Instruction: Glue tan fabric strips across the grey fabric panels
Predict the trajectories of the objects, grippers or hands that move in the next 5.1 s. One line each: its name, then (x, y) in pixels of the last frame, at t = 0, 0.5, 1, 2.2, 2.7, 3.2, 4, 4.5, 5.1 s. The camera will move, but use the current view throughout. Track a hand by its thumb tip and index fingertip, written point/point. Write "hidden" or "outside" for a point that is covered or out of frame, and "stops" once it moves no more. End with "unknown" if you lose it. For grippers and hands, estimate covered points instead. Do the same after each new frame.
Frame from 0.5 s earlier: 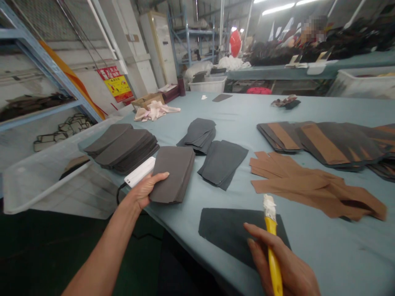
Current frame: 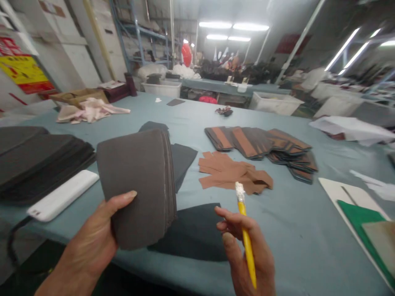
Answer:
yellow glue brush: (246, 233) (348, 268) outside (383, 278) (394, 274) outside (357, 215) (347, 223) (348, 242)
stack of grey fabric panels: (137, 187) (273, 224) (308, 254) (318, 232) (345, 226) (333, 230) (305, 208) (297, 205) (299, 210)
pile of tan fabric strips: (231, 173) (231, 173) (231, 173) (231, 173) (231, 173) (234, 167) (221, 161) stops
left hand: (140, 190)/(143, 182) (292, 233)/(261, 208) (332, 253)/(296, 230) (343, 231)/(304, 211) (318, 212)/(299, 206) (250, 182)/(251, 167) (237, 170)/(237, 163) (268, 179)/(272, 170) (299, 213)/(305, 208)
right hand: (226, 232)/(224, 217) (312, 251)/(318, 247) (330, 280)/(340, 275) (341, 253)/(346, 252) unknown

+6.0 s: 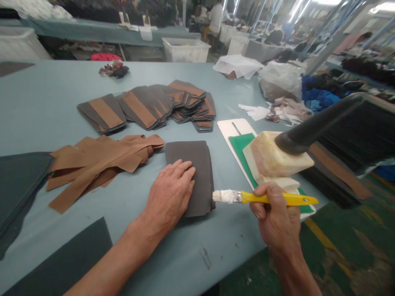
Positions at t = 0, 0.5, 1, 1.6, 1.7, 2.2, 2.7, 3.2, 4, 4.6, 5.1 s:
yellow glue brush: (264, 198) (257, 204) (248, 178) (233, 141) (231, 139) (249, 147) (246, 168) (256, 181) (261, 157) (188, 150) (180, 134)
left hand: (191, 180)/(195, 170) (190, 180)/(195, 170) (190, 180)/(195, 170) (188, 180)/(194, 170) (188, 180)/(194, 170) (189, 181)/(195, 172) (226, 219)/(216, 187) (171, 171)/(179, 162) (207, 191)/(204, 184) (216, 200)/(204, 176) (213, 197)/(202, 178)
right hand: (272, 183)/(255, 195) (257, 187)/(244, 205) (248, 164)/(237, 180) (231, 128)/(225, 143) (230, 124)/(223, 139) (250, 129)/(238, 147) (243, 149)/(235, 165) (257, 162)/(246, 177) (256, 139)/(251, 155) (178, 135)/(183, 154) (169, 122)/(176, 138)

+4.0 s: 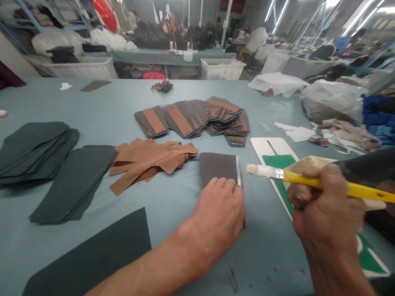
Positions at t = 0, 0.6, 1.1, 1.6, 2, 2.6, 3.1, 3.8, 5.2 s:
yellow glue brush: (315, 183) (230, 162) (220, 145) (261, 148) (285, 197) (231, 173) (236, 194) (317, 282) (362, 286)
left hand: (242, 205)/(237, 198) (249, 217)/(237, 189) (246, 214)/(235, 191) (239, 211)/(235, 195) (236, 163)/(228, 178) (237, 148)/(226, 172) (237, 154)/(233, 165) (231, 168)/(227, 179) (211, 192)/(224, 199)
right hand: (311, 163)/(301, 178) (224, 147)/(222, 164) (213, 134)/(214, 148) (256, 132)/(249, 147) (284, 176)/(274, 191) (225, 159)/(221, 172) (225, 175)/(224, 193) (293, 245)/(279, 266) (336, 260)/(314, 241)

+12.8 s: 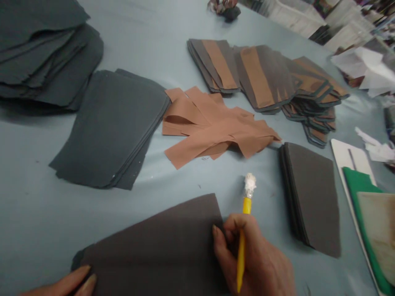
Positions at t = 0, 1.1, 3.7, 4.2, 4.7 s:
yellow glue brush: (244, 230) (238, 225) outside outside outside
single grey fabric panel: (157, 255) (159, 257) (165, 253) stops
right hand: (221, 228)/(227, 237) (219, 233)/(211, 236) outside outside unknown

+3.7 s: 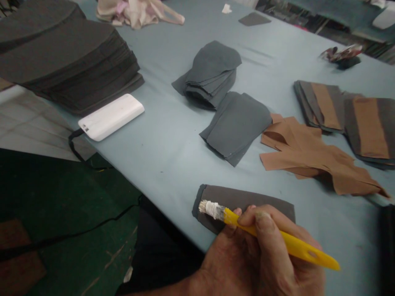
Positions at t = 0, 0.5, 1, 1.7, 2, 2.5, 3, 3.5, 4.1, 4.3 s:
yellow glue brush: (265, 233) (268, 235) (259, 224) outside outside outside outside outside outside outside
right hand: (255, 216)/(243, 225) (253, 214)/(242, 226) (251, 208)/(238, 224) outside outside/(381, 280) outside/(367, 277) outside/(375, 279) outside outside outside/(387, 291)

